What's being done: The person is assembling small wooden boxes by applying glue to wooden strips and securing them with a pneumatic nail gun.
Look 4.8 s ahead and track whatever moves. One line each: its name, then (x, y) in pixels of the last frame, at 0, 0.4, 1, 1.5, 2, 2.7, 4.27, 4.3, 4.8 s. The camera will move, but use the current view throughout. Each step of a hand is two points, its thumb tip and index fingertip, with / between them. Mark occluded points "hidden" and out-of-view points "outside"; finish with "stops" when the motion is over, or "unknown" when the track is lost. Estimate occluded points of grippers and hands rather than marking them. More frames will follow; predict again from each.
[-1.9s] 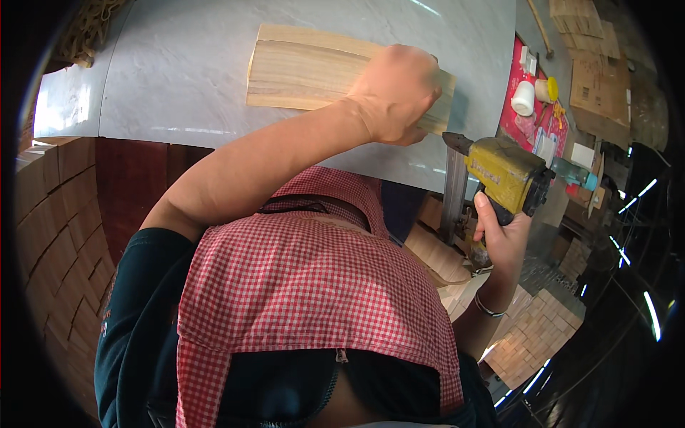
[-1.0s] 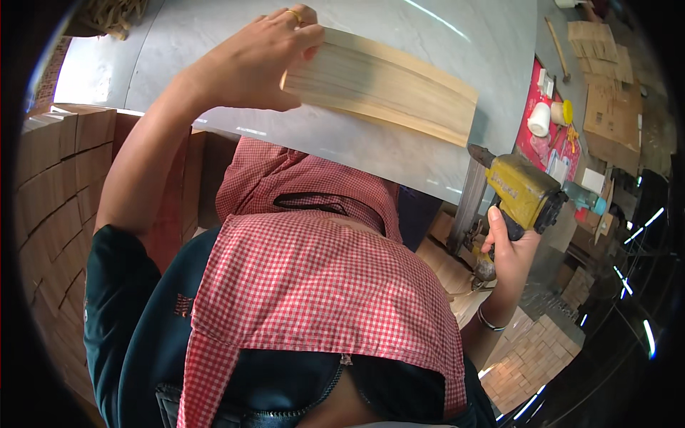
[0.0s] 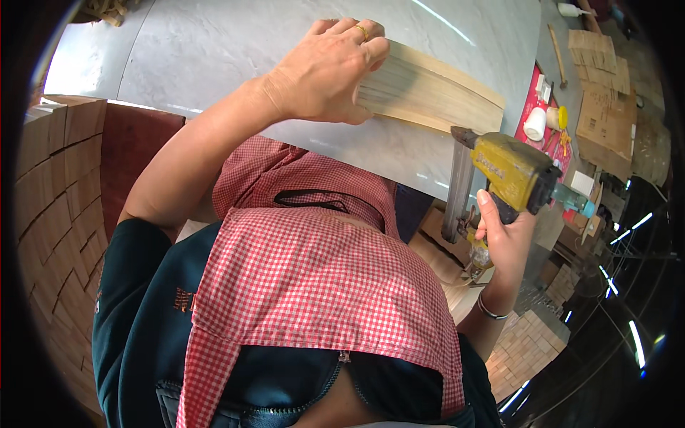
long wooden box: (420, 92) (428, 87) (428, 88) (365, 42) (389, 57) (372, 31) stops
yellow pneumatic nail gun: (507, 175) (480, 165) (460, 163) (472, 165) (467, 201) (456, 150) (479, 158) (476, 162) (442, 148)
left hand: (349, 91)/(367, 59) (363, 96)/(375, 66) (365, 100)/(380, 65) (338, 154)/(319, 85) outside outside outside outside outside
right hand: (480, 196)/(489, 188) (456, 195)/(471, 173) (429, 190)/(434, 190) (445, 194)/(458, 179) (445, 227)/(464, 205) (428, 177)/(443, 155) (454, 183)/(464, 166) (453, 187)/(463, 171) (419, 181)/(431, 160)

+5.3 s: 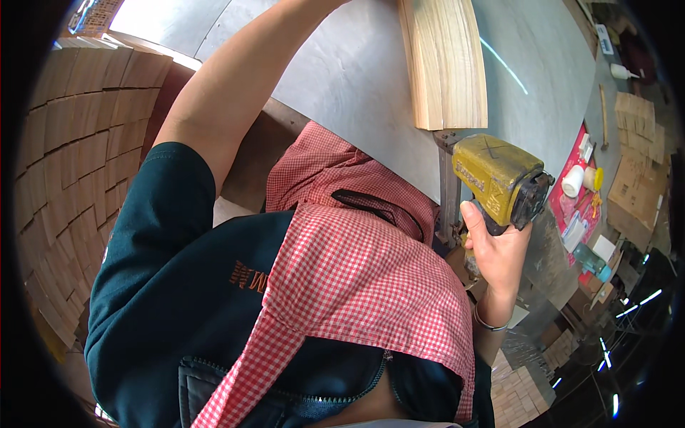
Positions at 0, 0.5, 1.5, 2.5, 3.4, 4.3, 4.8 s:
long wooden box: (445, 59) (442, 58) (431, 45) (440, 48) (442, 50) (445, 53) (445, 48)
yellow pneumatic nail gun: (495, 182) (559, 220) (548, 228) (548, 228) (548, 228) (548, 228) (548, 216)
left hand: outside outside outside (413, 120)/(445, 72) (415, 125)/(443, 80) (421, 126)/(443, 84) (424, 122)/(445, 80)
right hand: (468, 206)/(481, 190) (539, 231)/(548, 226) (435, 125)/(455, 103) (430, 121)/(440, 100) (433, 125)/(444, 101) (449, 132)/(463, 109) (531, 231)/(543, 235)

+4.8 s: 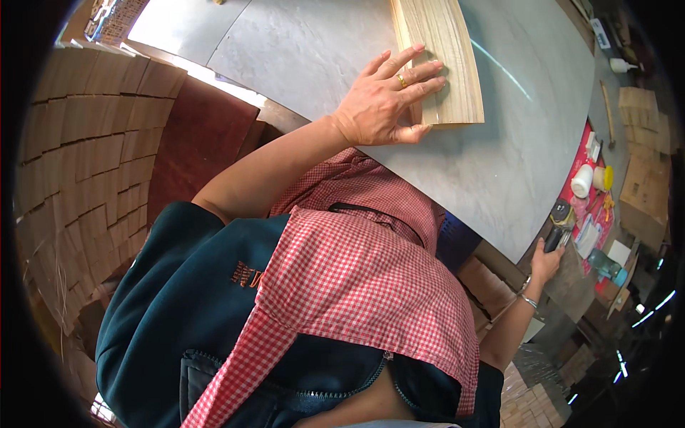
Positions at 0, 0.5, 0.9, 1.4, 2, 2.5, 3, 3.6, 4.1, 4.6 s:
long wooden box: (441, 51) (441, 52) (445, 54) (442, 54) (441, 56) (443, 57) (443, 57) (445, 58) (448, 62) (445, 66)
yellow pneumatic nail gun: (560, 223) (578, 218) (532, 188) (533, 187) (531, 183) (529, 180) (528, 178) (526, 175) (525, 172) (538, 203)
left hand: (426, 125)/(443, 83) (431, 126)/(450, 82) (436, 130)/(457, 87) (435, 129)/(454, 84) (433, 127)/(450, 83) (435, 130)/(454, 86) (428, 127)/(458, 83) (429, 125)/(457, 84) (433, 126)/(460, 85) (428, 87)/(485, 57)
right hand: (543, 239)/(555, 243) (555, 237)/(560, 237) (506, 221)/(530, 193) (503, 220)/(529, 191) unknown

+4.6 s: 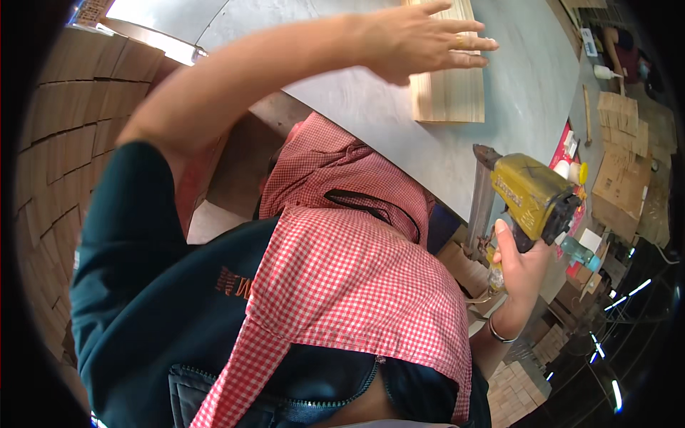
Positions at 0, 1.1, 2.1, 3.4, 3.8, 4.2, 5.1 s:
yellow pneumatic nail gun: (527, 199) (551, 164) (556, 171) (548, 169) (534, 141) (532, 143) (492, 103)
left hand: (425, 81)/(486, 58) (446, 98)/(461, 59) (448, 98)/(466, 59) (366, 66)/(401, 12) (384, 69)/(416, 17) (374, 65)/(407, 18) (396, 83)/(422, 15)
right hand: (501, 226)/(514, 211) (523, 188)/(524, 196) (532, 197)/(532, 203) (523, 194)/(525, 194) (506, 176)/(511, 173) (505, 177)/(508, 174) (478, 164)/(495, 138)

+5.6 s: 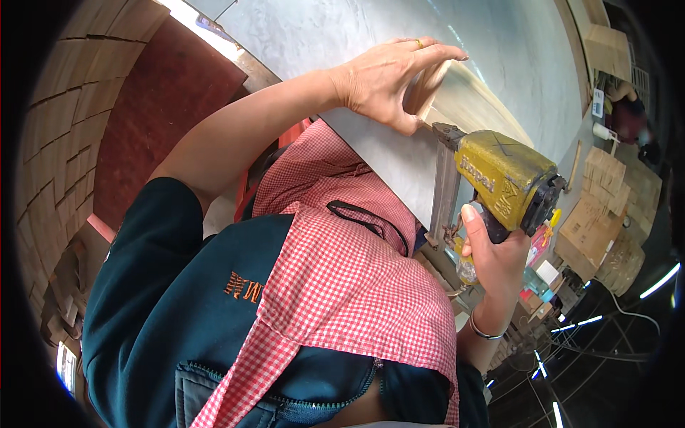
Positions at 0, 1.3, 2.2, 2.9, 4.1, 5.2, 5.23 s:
long wooden box: (467, 107) (455, 86) (442, 90) (433, 89) (434, 86) (435, 87) (425, 80)
yellow pneumatic nail gun: (501, 182) (509, 139) (494, 258) stops
left hand: (412, 116)/(465, 58) (406, 114)/(456, 49) (398, 14)/(369, 30) (396, 7)/(379, 19) (408, 7)/(389, 16) (409, 22)/(400, 12) (415, 29)/(411, 15)
right hand: (465, 217)/(490, 193) (482, 173)/(495, 162) (481, 265)/(494, 266) (513, 95)/(492, 110) (527, 99)/(502, 112) (533, 106)/(500, 110) (533, 105)/(501, 109)

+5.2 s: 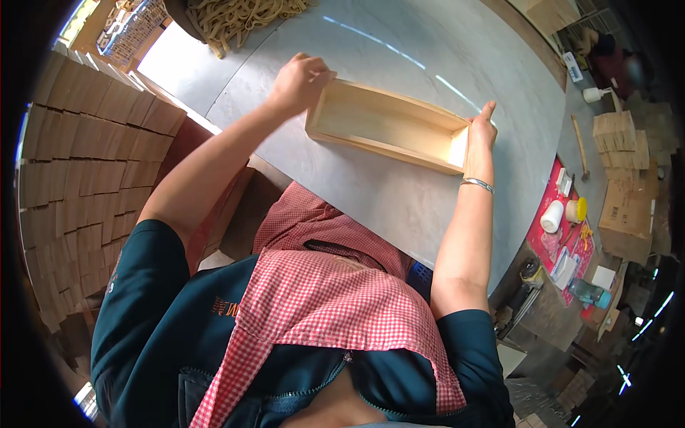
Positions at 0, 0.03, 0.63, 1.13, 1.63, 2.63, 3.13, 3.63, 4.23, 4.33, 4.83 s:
long wooden box: (390, 126) (390, 126) (384, 118) (384, 115) (470, 115) (408, 87) (397, 110) (415, 117) (424, 123) (434, 122) (389, 119)
left hand: (339, 82)/(334, 77) (346, 85)/(342, 76) (440, 173)/(461, 136) (436, 164)/(465, 117) (451, 152)/(466, 54) (388, 107)/(400, 39) (348, 83)/(387, 60) (388, 109)/(408, 92) (394, 152)/(421, 120) (402, 162)/(428, 123) (338, 68)/(378, 86)
right hand: (492, 102)/(467, 123) (492, 101)/(467, 123) (488, 99)/(461, 119) (498, 139)/(473, 150) (502, 156)/(508, 117) (414, 157)/(489, 95) (386, 156)/(465, 89) (404, 142)/(466, 87) (416, 181)/(478, 111) (420, 188)/(480, 114) (475, 167)/(444, 128)

